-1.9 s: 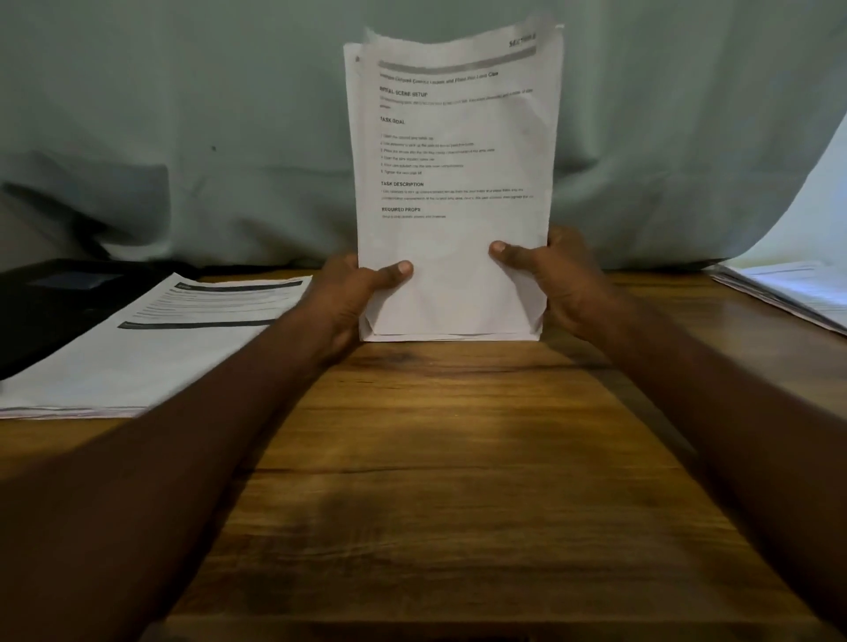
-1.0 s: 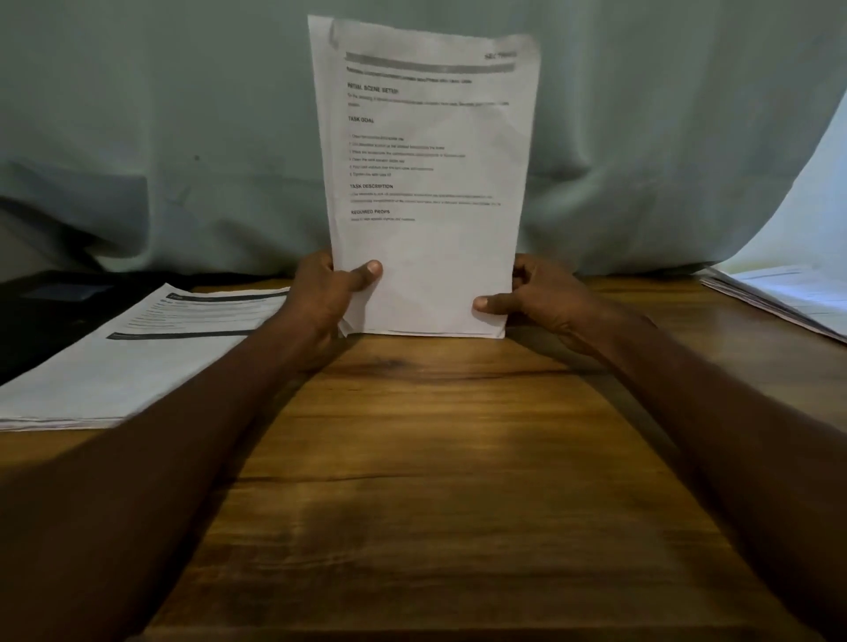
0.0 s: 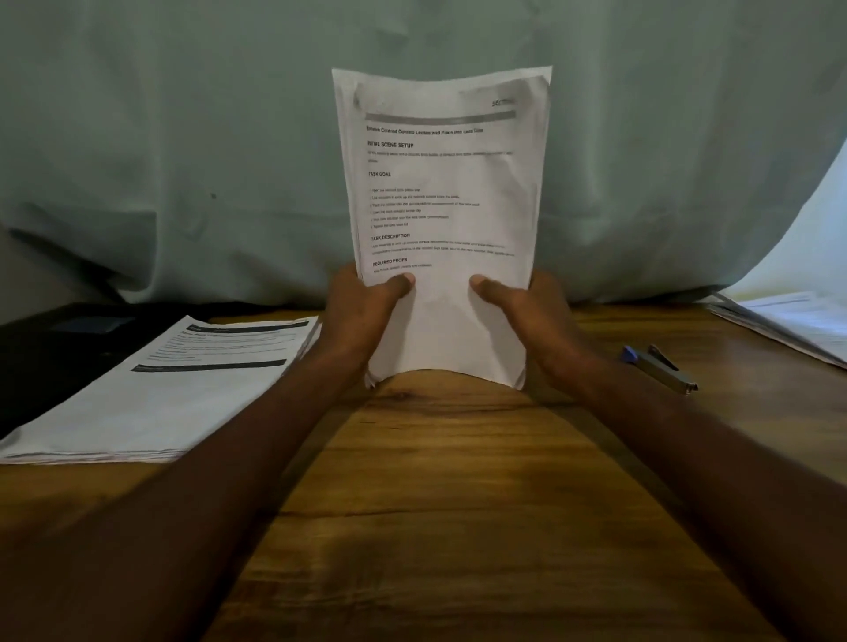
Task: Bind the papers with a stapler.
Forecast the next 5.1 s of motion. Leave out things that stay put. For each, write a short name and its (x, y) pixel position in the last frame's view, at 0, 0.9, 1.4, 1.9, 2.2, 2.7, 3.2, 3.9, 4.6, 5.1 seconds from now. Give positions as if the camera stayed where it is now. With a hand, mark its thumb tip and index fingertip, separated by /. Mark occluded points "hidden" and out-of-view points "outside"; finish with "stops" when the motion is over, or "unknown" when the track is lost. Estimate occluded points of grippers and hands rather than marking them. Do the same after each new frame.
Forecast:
left hand: (408, 270)/(391, 253) (417, 279)/(391, 271) (422, 298)/(389, 288) (425, 303)/(392, 290) (426, 305)/(407, 290) (417, 297)/(397, 285) (414, 293)/(393, 286) (426, 303)/(398, 292) (417, 301)/(387, 294) (417, 303)/(387, 295)
right hand: (476, 275)/(484, 261) (483, 286)/(490, 273) (479, 301)/(488, 288) (478, 311)/(488, 296) (476, 323)/(489, 313) (479, 294)/(486, 287) (480, 295)/(490, 280) (477, 309)/(495, 304) (472, 316)/(491, 295) (469, 320)/(486, 301)

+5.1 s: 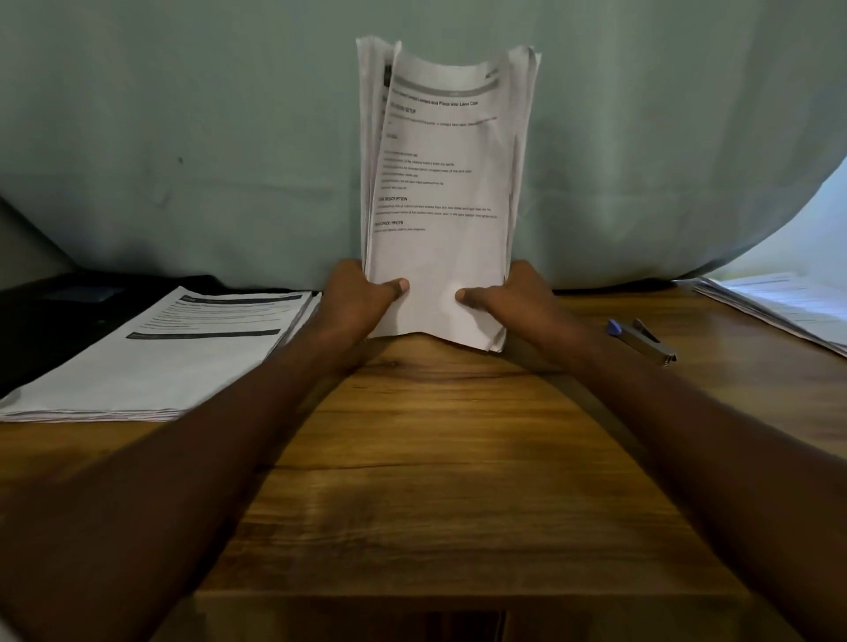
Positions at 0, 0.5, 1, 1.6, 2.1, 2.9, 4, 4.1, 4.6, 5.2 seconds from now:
sheaf of white printed papers: (442, 199) (475, 189) (447, 214) (446, 239) (436, 244) (437, 246) (438, 244) (437, 235) (439, 238) (437, 217)
left hand: (410, 274)/(380, 266) (387, 226)/(388, 230) (378, 253)/(360, 239) (356, 241)/(329, 231) (373, 247)/(367, 233) (387, 273)/(355, 259) (395, 277)/(363, 263) (393, 272)/(361, 260) (393, 274)/(360, 269) (391, 271)/(374, 262)
right hand: (461, 291)/(477, 274) (448, 274)/(447, 267) (509, 239)/(525, 225) (508, 259)/(513, 247) (482, 267)/(497, 243) (478, 291)/(503, 265) (485, 297)/(502, 279) (485, 289)/(502, 266) (488, 299)/(506, 288) (514, 263)/(520, 271)

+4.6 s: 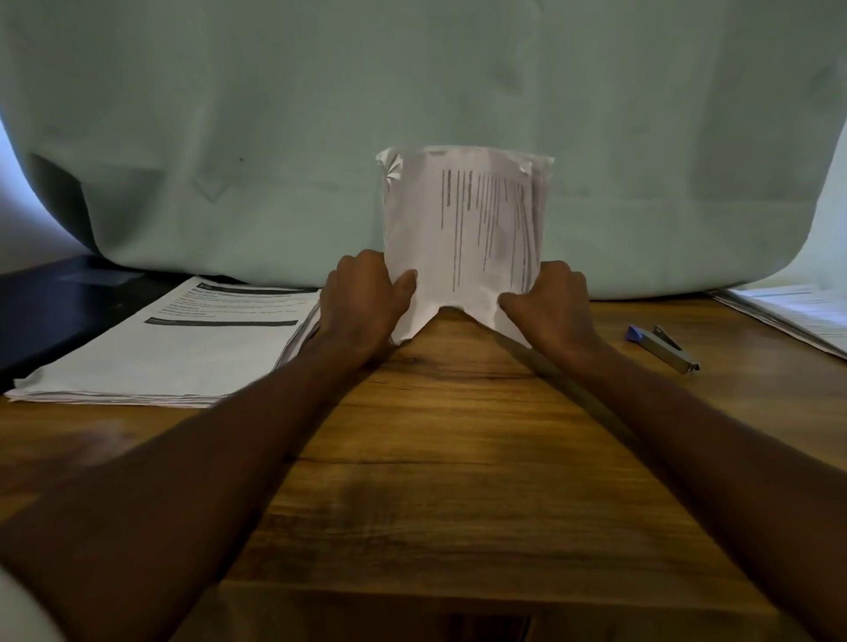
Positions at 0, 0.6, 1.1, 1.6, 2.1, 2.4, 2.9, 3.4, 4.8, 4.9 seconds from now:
sheaf of white printed papers: (462, 234) (461, 213) (498, 256) (499, 266) (498, 284) (467, 328) (473, 365) (474, 371) (476, 223) (480, 212)
left hand: (414, 268)/(381, 263) (413, 265)/(395, 256) (471, 290)/(447, 265) (386, 238)/(387, 253) (377, 221)/(385, 242) (408, 233)/(409, 255) (416, 284)/(427, 280) (392, 239)/(413, 249) (422, 237)/(424, 219) (430, 225)/(426, 207)
right hand: (508, 298)/(527, 287) (537, 263)/(542, 271) (549, 264)/(554, 254) (552, 264)/(557, 250) (547, 263)/(549, 244) (504, 296)/(489, 276) (515, 294)/(504, 296) (515, 297)/(504, 298) (509, 238)/(520, 216) (518, 222)/(535, 206)

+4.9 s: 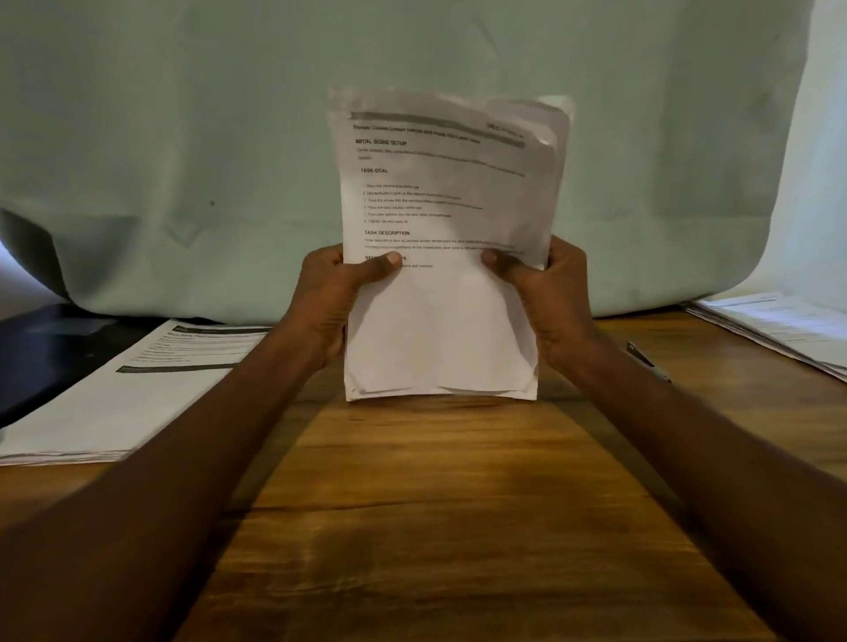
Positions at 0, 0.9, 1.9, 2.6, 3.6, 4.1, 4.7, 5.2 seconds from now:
sheaf of white printed papers: (446, 246) (441, 221) (432, 306) (452, 324) (442, 233) (449, 235) (415, 294) (448, 365)
left hand: (398, 261)/(394, 243) (413, 282)/(399, 260) (355, 276)/(363, 276) (369, 270)/(371, 279) (407, 290)/(392, 274) (405, 295)/(385, 283) (350, 257)/(356, 256) (380, 291)/(391, 298)
right hand: (483, 254)/(498, 237) (467, 273)/(479, 251) (476, 357)/(458, 336) (484, 300)/(472, 292) (463, 295)/(475, 272) (468, 287)/(476, 271) (459, 342)/(452, 322) (500, 271)/(523, 234)

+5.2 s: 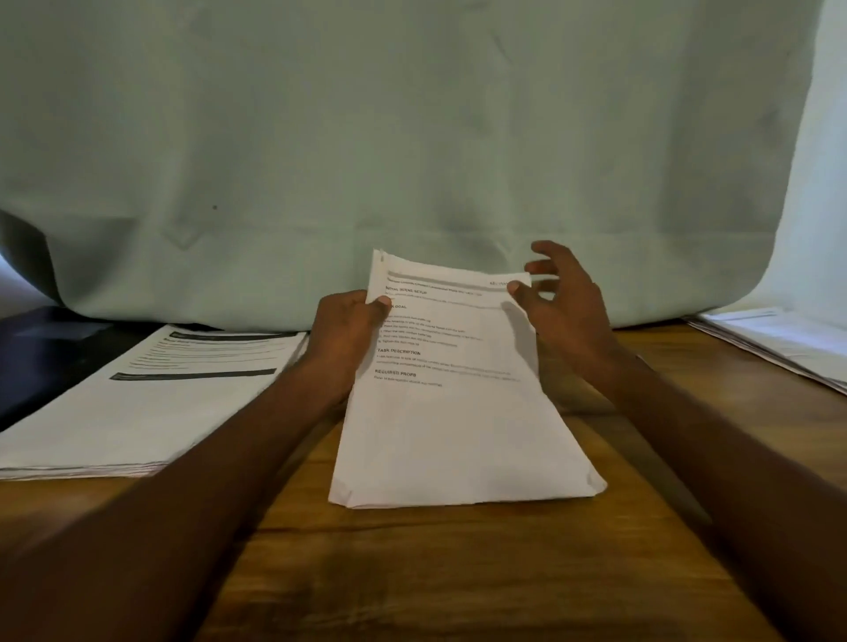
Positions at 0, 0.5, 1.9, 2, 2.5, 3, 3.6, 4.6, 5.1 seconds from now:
sheaf of white printed papers: (457, 377) (487, 446) (467, 452) (465, 449) (467, 462) (478, 466) (477, 475) (474, 469) (479, 463)
small blue-tipped metal stapler: (657, 377) (657, 377) (660, 382) (649, 382) (513, 285) (498, 308) (487, 320) (495, 302) (485, 335)
left hand: (389, 301)/(400, 308) (458, 336)/(468, 341) (430, 353)/(431, 353) (432, 353)/(434, 354) (445, 351)/(450, 347) (456, 348)/(463, 345) (448, 333)/(444, 331) (450, 345)/(446, 344) (445, 346)/(439, 343)
right hand: (511, 283)/(534, 246) (494, 302)/(482, 312) (610, 377)/(627, 368) (611, 371)/(620, 361) (506, 283)/(493, 265) (469, 326)/(464, 319) (455, 341)/(459, 332) (467, 315)/(467, 299) (473, 349)/(462, 319)

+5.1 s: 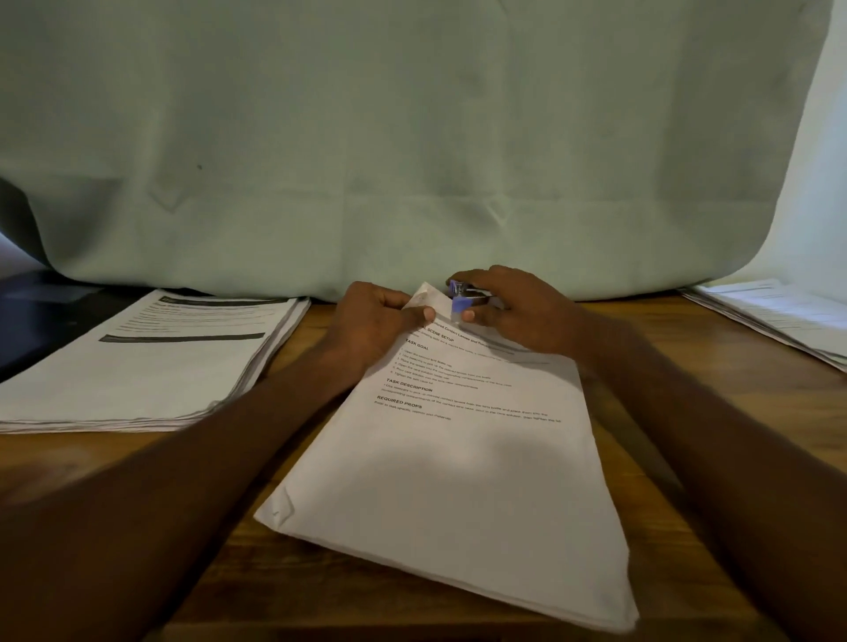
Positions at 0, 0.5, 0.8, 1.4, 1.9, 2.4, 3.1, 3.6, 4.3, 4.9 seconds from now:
sheaf of white printed papers: (463, 426) (467, 428) (462, 430) (464, 430) (465, 424) (467, 425) (464, 421) (447, 430) (435, 387) (428, 347)
small blue-tipped metal stapler: (470, 299) (460, 297) (465, 291) (464, 293) (466, 286) (461, 288) (464, 277) (451, 286) hidden hidden
left hand: (432, 312)/(427, 309) (441, 310)/(433, 303) (444, 314)/(419, 281) (446, 315)/(424, 267) (450, 314)/(442, 310) (450, 315)/(445, 308) (443, 321)/(438, 317) (417, 297)/(413, 296) (377, 271)/(368, 271) (333, 244)/(333, 245)
right hand: (461, 316)/(451, 285) (439, 307)/(439, 284) (446, 304)/(439, 287) (447, 298)/(439, 287) (451, 290)/(444, 283) (445, 294)/(437, 280) (444, 281)/(441, 266) (443, 289)/(438, 281) (532, 312)/(543, 310) (464, 305)/(460, 303)

